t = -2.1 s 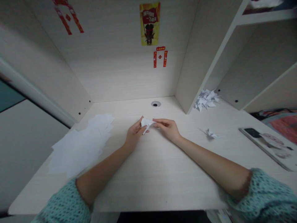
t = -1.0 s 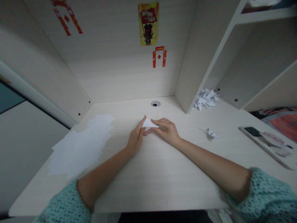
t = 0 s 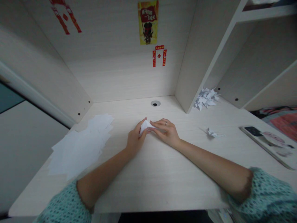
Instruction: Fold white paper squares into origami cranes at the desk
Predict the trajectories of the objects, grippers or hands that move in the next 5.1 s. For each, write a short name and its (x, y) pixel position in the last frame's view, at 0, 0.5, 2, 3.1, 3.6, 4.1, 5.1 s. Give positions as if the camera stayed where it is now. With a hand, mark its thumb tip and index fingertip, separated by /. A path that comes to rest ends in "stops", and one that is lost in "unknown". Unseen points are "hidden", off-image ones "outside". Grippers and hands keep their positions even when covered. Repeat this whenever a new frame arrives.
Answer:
left hand: (148, 129)/(145, 119) (147, 128)/(141, 116) (148, 129)/(143, 116) (148, 131)/(147, 119) (152, 133)/(151, 121) (148, 130)/(149, 124) (149, 132)/(151, 127)

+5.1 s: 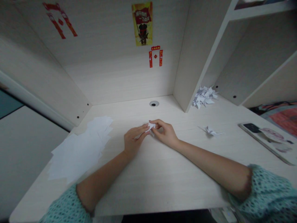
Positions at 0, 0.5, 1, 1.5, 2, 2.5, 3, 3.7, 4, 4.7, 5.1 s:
partly folded white origami paper: (151, 126) (151, 126) (151, 126) (151, 126) (151, 128) (151, 128) (151, 128) (148, 128) (149, 128) (147, 129) (148, 132)
left hand: (148, 133)/(150, 128) (150, 134)/(148, 126) (148, 133)/(149, 128) (147, 132)/(148, 128) (148, 134)/(150, 131) (149, 135)/(151, 134) (150, 134)/(146, 122) (145, 128)/(145, 123) (146, 130)/(146, 124) (147, 130)/(147, 122) (148, 132)/(149, 125)
right hand: (153, 129)/(150, 123) (154, 128)/(151, 122) (154, 129)/(152, 123) (152, 130)/(150, 122) (153, 129)/(149, 124) (154, 130)/(149, 125) (154, 128)/(150, 124) (151, 129)/(149, 123) (152, 128)/(150, 124) (150, 131)/(147, 125) (150, 134)/(147, 131)

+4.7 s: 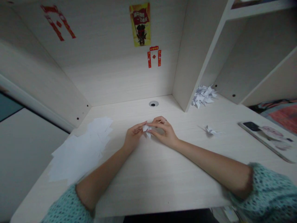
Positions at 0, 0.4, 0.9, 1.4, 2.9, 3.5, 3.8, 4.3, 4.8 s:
left hand: (147, 130)/(147, 122) (148, 132)/(149, 125) (149, 134)/(151, 127) (145, 129)/(147, 123) (147, 129)/(147, 126) (146, 128)/(144, 127) (147, 130)/(145, 125) (145, 130)/(145, 130) (145, 129)/(144, 129)
right hand: (150, 132)/(147, 125) (150, 134)/(146, 131) (150, 135)/(148, 133) (150, 131)/(148, 125) (151, 130)/(151, 128) (151, 128)/(150, 126) stops

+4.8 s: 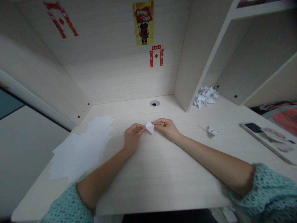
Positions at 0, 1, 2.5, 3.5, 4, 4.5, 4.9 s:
left hand: (146, 128)/(145, 128) (147, 129)/(148, 125) (146, 127)/(147, 129) (149, 128)/(147, 134) (148, 128)/(144, 135) (145, 126)/(146, 130) (142, 125)/(144, 132)
right hand: (153, 128)/(153, 124) (154, 126)/(154, 124) (151, 129)/(151, 128) (150, 129)/(152, 131) (148, 133)/(152, 136) stops

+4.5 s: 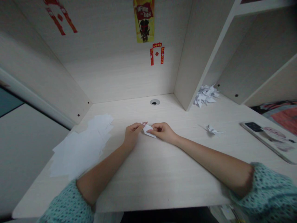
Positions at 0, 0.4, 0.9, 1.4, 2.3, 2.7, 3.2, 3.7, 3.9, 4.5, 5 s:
partly folded white origami paper: (148, 130) (147, 130) (147, 131) (146, 130) (148, 128) (147, 128) (146, 129) (146, 129) (145, 129) (145, 130) (153, 123)
left hand: (145, 125)/(146, 128) (142, 124)/(144, 131) (140, 123)/(144, 129) (139, 124)/(144, 122) (143, 123)/(145, 118) (151, 130)/(150, 129) (148, 127)/(147, 131) (144, 123)/(146, 128) (141, 122)/(146, 126) (135, 119)/(140, 121) (149, 127)/(153, 129)
right hand: (148, 132)/(151, 135) (148, 133)/(152, 135) (148, 134)/(151, 136) (148, 133)/(152, 136) (149, 130)/(155, 134) (150, 130)/(150, 132) (149, 132)/(154, 135) (148, 132)/(153, 136) (148, 133)/(151, 136) (149, 133)/(152, 136) (155, 124)/(150, 119)

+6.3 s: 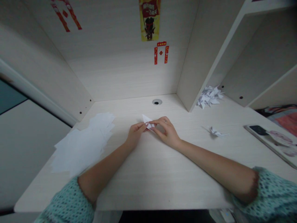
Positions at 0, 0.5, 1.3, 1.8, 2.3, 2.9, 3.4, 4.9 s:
left hand: (148, 124)/(150, 128) (147, 122)/(147, 130) (150, 125)/(152, 126) (147, 122)/(148, 129) (146, 121)/(149, 124) (151, 127)/(150, 118) (152, 129)/(148, 119) (150, 127)/(146, 116)
right hand: (153, 129)/(149, 123) (154, 124)/(153, 123) (154, 124)/(153, 120) (151, 131)/(150, 120) (153, 127)/(151, 126) (152, 128)/(152, 127) stops

